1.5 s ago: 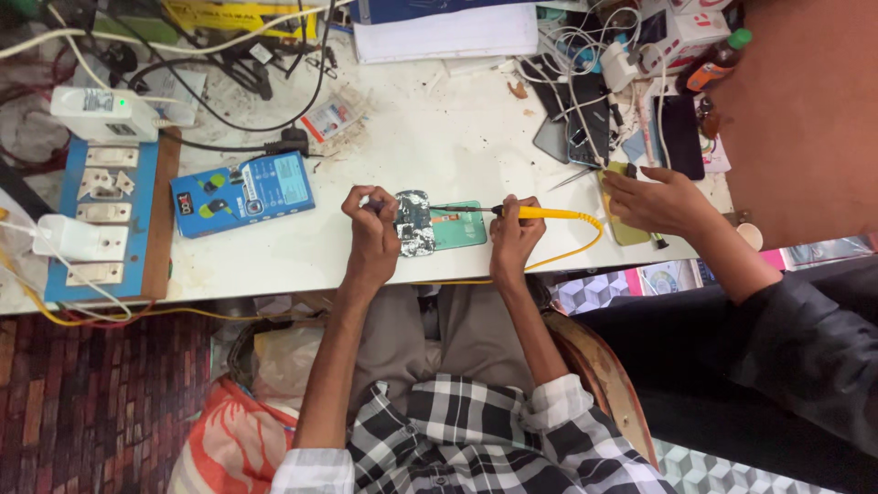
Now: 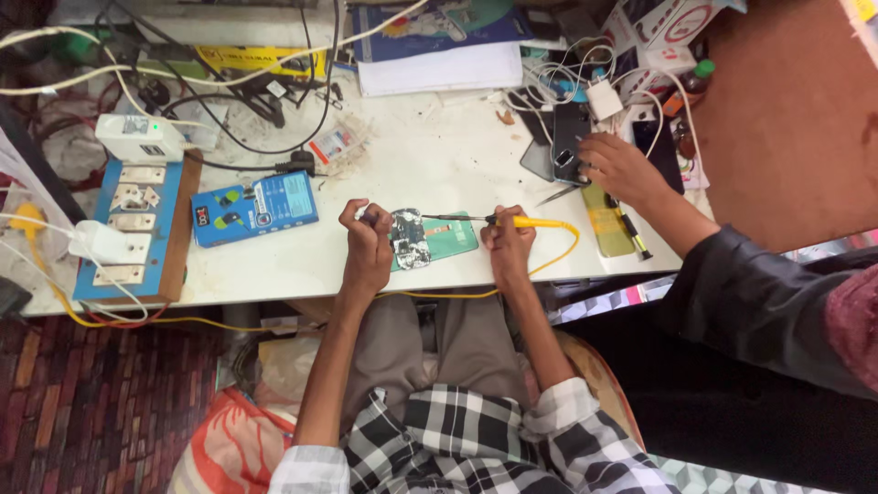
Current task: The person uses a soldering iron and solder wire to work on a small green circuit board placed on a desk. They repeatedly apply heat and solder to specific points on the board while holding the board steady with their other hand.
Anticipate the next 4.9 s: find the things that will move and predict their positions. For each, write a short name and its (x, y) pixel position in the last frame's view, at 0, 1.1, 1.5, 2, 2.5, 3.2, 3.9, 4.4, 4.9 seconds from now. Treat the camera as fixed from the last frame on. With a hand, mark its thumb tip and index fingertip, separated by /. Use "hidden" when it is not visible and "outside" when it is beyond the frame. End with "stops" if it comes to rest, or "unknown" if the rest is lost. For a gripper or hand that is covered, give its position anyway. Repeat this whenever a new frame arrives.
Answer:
yellow soldering iron: (519, 221) (507, 223) stops
small purple screwdriver: (369, 218) (364, 213) (358, 204) (371, 204) (378, 206) stops
left hand: (385, 217)/(368, 204) (379, 210)/(363, 198) (374, 201)/(355, 190) (388, 203)/(372, 186) (389, 213)/(376, 190) (392, 214)/(380, 197) (386, 222)/(374, 191) (387, 212)/(375, 191) (389, 213)/(377, 192)
right hand: (501, 207)/(505, 221) (487, 212)/(493, 219) (484, 216)/(491, 222) (482, 214)/(489, 220) (488, 213)/(492, 220) stops

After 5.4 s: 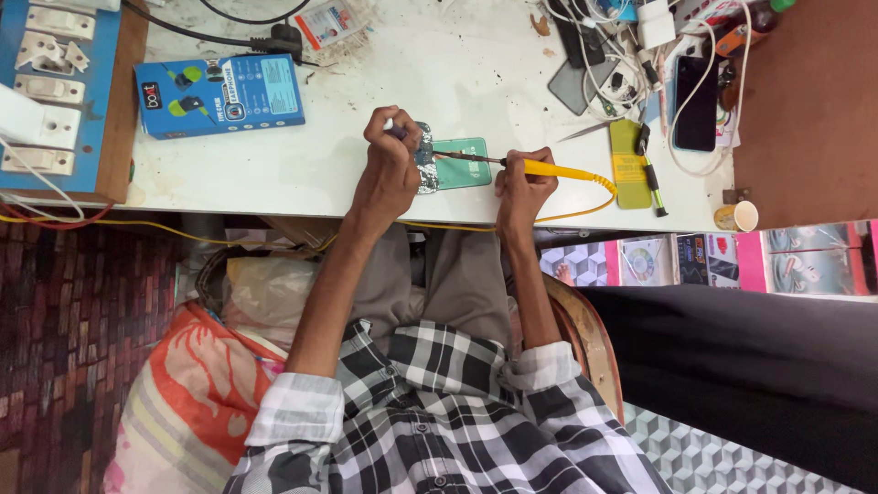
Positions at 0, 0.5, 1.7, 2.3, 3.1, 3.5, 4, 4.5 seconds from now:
yellow soldering iron: (531, 167) (532, 167) (530, 181) (527, 187) (534, 187) (548, 174) (534, 171) (531, 172)
right hand: (513, 144)/(521, 159) (516, 151)/(520, 162) (515, 171)/(519, 180) (512, 170)/(519, 181) (519, 167)/(522, 184) (531, 159)/(531, 176) (519, 155)/(521, 166) (516, 155)/(520, 166)

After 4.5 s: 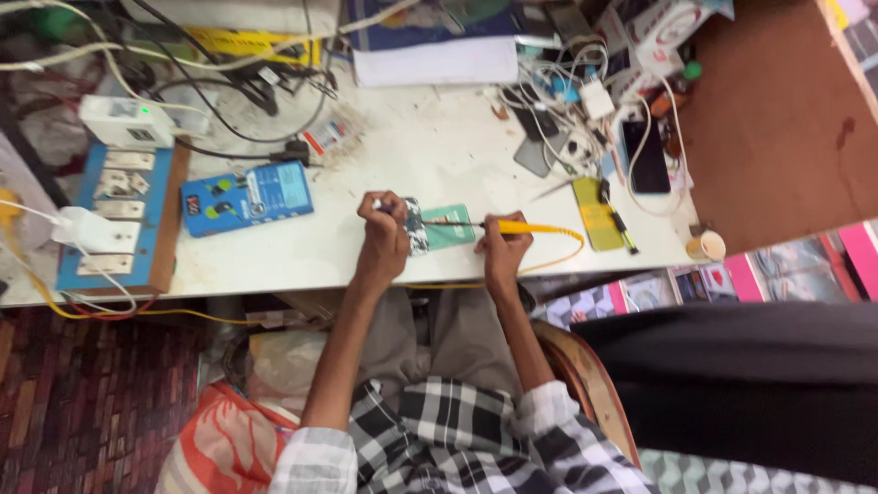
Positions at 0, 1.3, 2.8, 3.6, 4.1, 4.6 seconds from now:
small purple screwdriver: (384, 207) (378, 211) (371, 200) (369, 199) (368, 199) (364, 205)
left hand: (398, 212)/(386, 201) (393, 214)/(378, 203) (383, 205)/(366, 184) (382, 207)/(364, 183) (380, 210)/(364, 181) (378, 204)/(366, 190)

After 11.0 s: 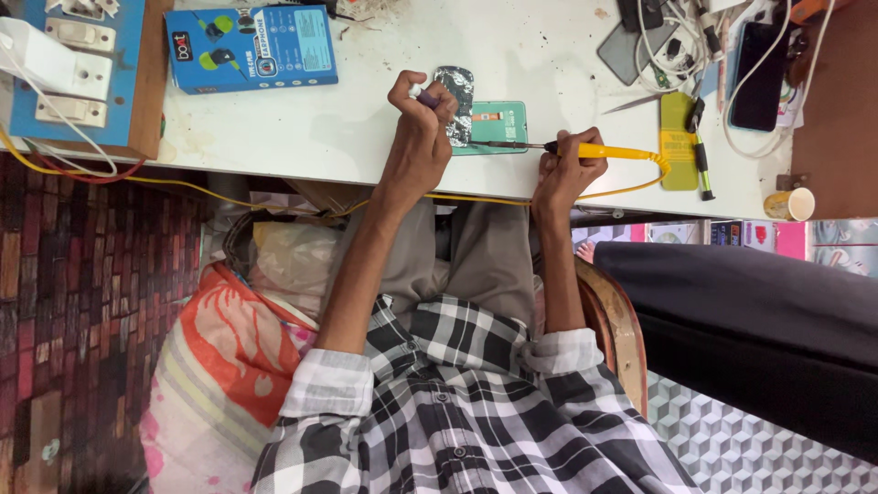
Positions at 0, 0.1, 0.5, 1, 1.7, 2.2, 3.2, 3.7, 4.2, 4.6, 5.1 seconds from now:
yellow soldering iron: (583, 150) (582, 149) (587, 152) (582, 152) (583, 150) (561, 158) (535, 118) (519, 121) (539, 126) (619, 142) (597, 133)
left hand: (440, 108)/(426, 83) (441, 108)/(427, 82) (442, 106)/(424, 82) (443, 102)/(422, 82) (442, 102)/(423, 82) (439, 108)/(425, 85) (452, 103)/(439, 66) (449, 105)/(435, 71) (440, 97)/(421, 76) stops
right hand: (569, 126)/(572, 151) (567, 127)/(570, 150) (571, 124)/(575, 151) (567, 125)/(572, 150) (567, 124)/(573, 150) (547, 134)/(555, 155) (510, 105)/(523, 116) (495, 112)/(508, 126) (529, 107)/(532, 131) (633, 141)/(607, 127) (587, 121)/(571, 125)

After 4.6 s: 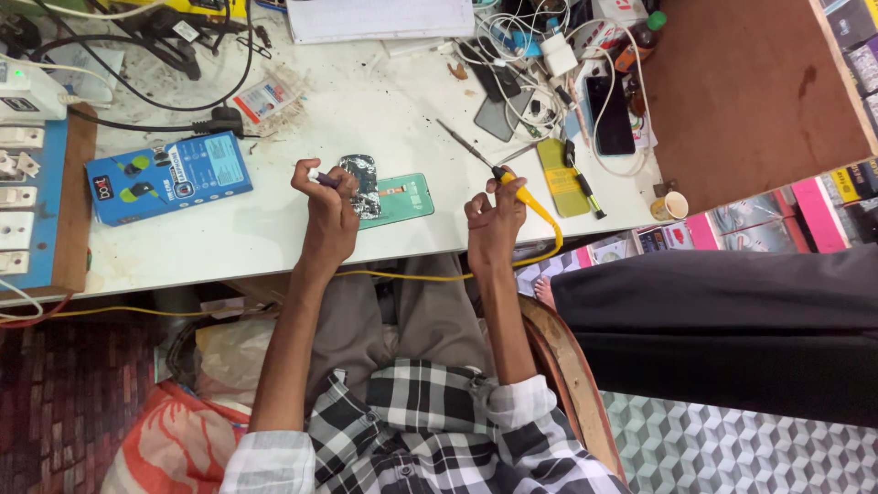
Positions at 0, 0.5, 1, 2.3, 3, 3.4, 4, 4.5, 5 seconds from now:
yellow soldering iron: (513, 184) (496, 180) (486, 199) (479, 213) (474, 210) (475, 210) (471, 216) stops
right hand: (521, 180)/(502, 174) (483, 173)/(473, 179) (473, 186)/(469, 193) (466, 199)/(466, 206) (461, 198)/(464, 208) (461, 197)/(465, 205) (454, 203)/(460, 213) stops

